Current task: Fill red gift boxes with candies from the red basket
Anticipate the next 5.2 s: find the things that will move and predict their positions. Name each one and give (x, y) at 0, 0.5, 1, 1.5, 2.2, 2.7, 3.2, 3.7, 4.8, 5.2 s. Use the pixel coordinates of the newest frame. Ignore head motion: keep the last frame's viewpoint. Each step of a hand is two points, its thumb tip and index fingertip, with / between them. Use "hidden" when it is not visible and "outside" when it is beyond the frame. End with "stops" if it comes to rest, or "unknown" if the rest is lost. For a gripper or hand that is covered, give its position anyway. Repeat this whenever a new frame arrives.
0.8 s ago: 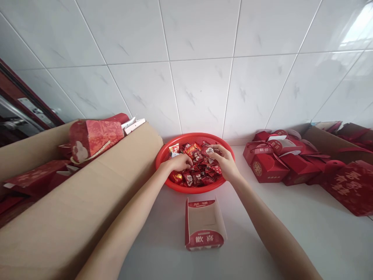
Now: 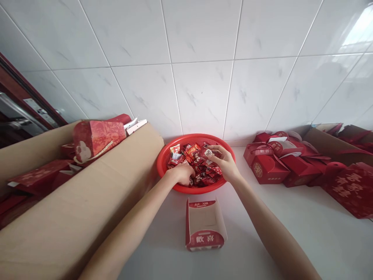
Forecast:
dark red candy packet with white label: (209, 153) (210, 152) (210, 152) (210, 153) (210, 151) (210, 152) (209, 152) (210, 152) (212, 155) (228, 185)
red and yellow snack packet: (175, 152) (175, 152) (175, 152) (175, 152) (175, 152) (176, 148) (179, 144) (190, 142) (190, 152) hidden
left hand: (183, 184)/(194, 181) (187, 187)/(190, 185) (190, 187)/(192, 184) (190, 188)/(191, 185) (197, 163)/(197, 154) (173, 150)/(181, 144) (180, 146)/(177, 149) (186, 142)/(185, 142) (190, 158)/(188, 148) (194, 193)/(196, 195)
right hand: (207, 154)/(208, 148) (209, 152)/(209, 148) (209, 153)/(210, 148) (209, 153)/(209, 148) (208, 153)/(210, 148) (209, 153)/(210, 148) (208, 153)/(210, 148) (208, 153)/(209, 148) (212, 155)/(213, 149) (229, 188)/(223, 171)

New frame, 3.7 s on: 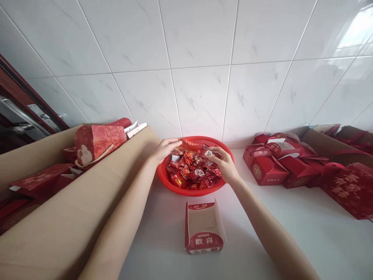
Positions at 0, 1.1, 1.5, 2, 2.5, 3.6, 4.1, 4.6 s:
dark red candy packet with white label: (209, 154) (210, 158) (225, 186) (213, 189) (203, 194) (198, 212) (197, 223) hidden
red and yellow snack packet: (188, 145) (188, 155) hidden hidden hidden hidden hidden (180, 224)
left hand: (185, 145)/(185, 145) (189, 160)/(187, 150) (192, 196)/(195, 197) (193, 213)/(183, 228) (190, 236)/(196, 215) (187, 243)/(194, 215) (186, 242)/(197, 215) (186, 241)/(199, 212)
right hand: (207, 155)/(208, 150) (210, 158)/(211, 152) (226, 189)/(220, 173) (213, 192)/(208, 177) (204, 196)/(196, 183) (202, 215)/(193, 214) (206, 216)/(193, 223) (204, 220)/(186, 223)

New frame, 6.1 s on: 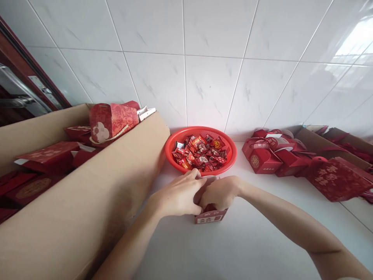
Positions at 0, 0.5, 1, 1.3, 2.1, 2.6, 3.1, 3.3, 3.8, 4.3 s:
left hand: (200, 213)/(217, 182) (200, 208)/(207, 191) (200, 209)/(207, 191) (200, 209)/(207, 191) (200, 209)/(209, 186) (200, 207)/(214, 179) (211, 200)/(214, 186) (209, 196)/(213, 179) (201, 183)/(203, 183) (204, 187)/(207, 184)
right hand: (216, 208)/(219, 215) (211, 196)/(212, 202) unknown

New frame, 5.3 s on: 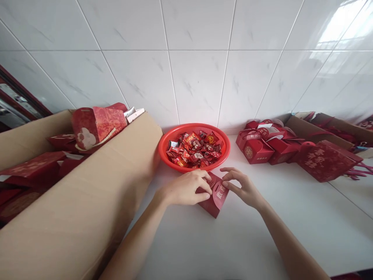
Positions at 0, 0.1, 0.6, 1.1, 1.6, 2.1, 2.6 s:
red gift box with white characters: (214, 195) (214, 195) (216, 197) (225, 200) (234, 188) (257, 182) (295, 165)
left hand: (208, 195)/(212, 199) (208, 195)/(211, 198) (210, 192)/(223, 185) (231, 203)/(221, 188) (234, 211)/(227, 177) (227, 201)/(220, 173) (226, 204)/(221, 176)
right hand: (222, 181)/(223, 185) (223, 181)/(223, 185) (223, 182)/(228, 190) (225, 191)/(225, 190) (239, 180)/(236, 175) (258, 177)/(256, 165) (317, 160)/(305, 154)

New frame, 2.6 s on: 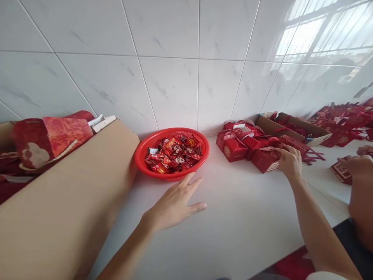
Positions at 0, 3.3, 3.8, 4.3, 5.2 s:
red gift box with white interior and cord handles: hidden hidden hidden outside (202, 206)
right hand: (281, 153)/(272, 148) (225, 181)/(223, 182) (226, 182)/(224, 183) (227, 182)/(225, 183) (217, 195)/(211, 189)

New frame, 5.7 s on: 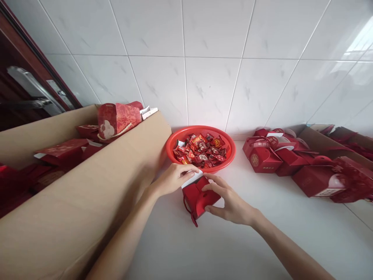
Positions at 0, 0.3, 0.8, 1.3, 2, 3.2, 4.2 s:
red gift box with white interior and cord handles: (200, 198) (196, 198) (197, 200) (198, 203) (196, 207) (194, 201) (190, 197)
left hand: (195, 173)/(201, 172) (191, 179)/(196, 174) (198, 212)/(198, 181) (199, 220)/(199, 181) (180, 205)/(188, 179) (195, 220)/(195, 186) (199, 143)/(203, 141)
right hand: (208, 207)/(202, 193) (209, 209)/(206, 220) (197, 206)/(200, 210) (196, 225)/(188, 202) (207, 215)/(209, 194) (203, 213)/(203, 183) (210, 147)/(212, 141)

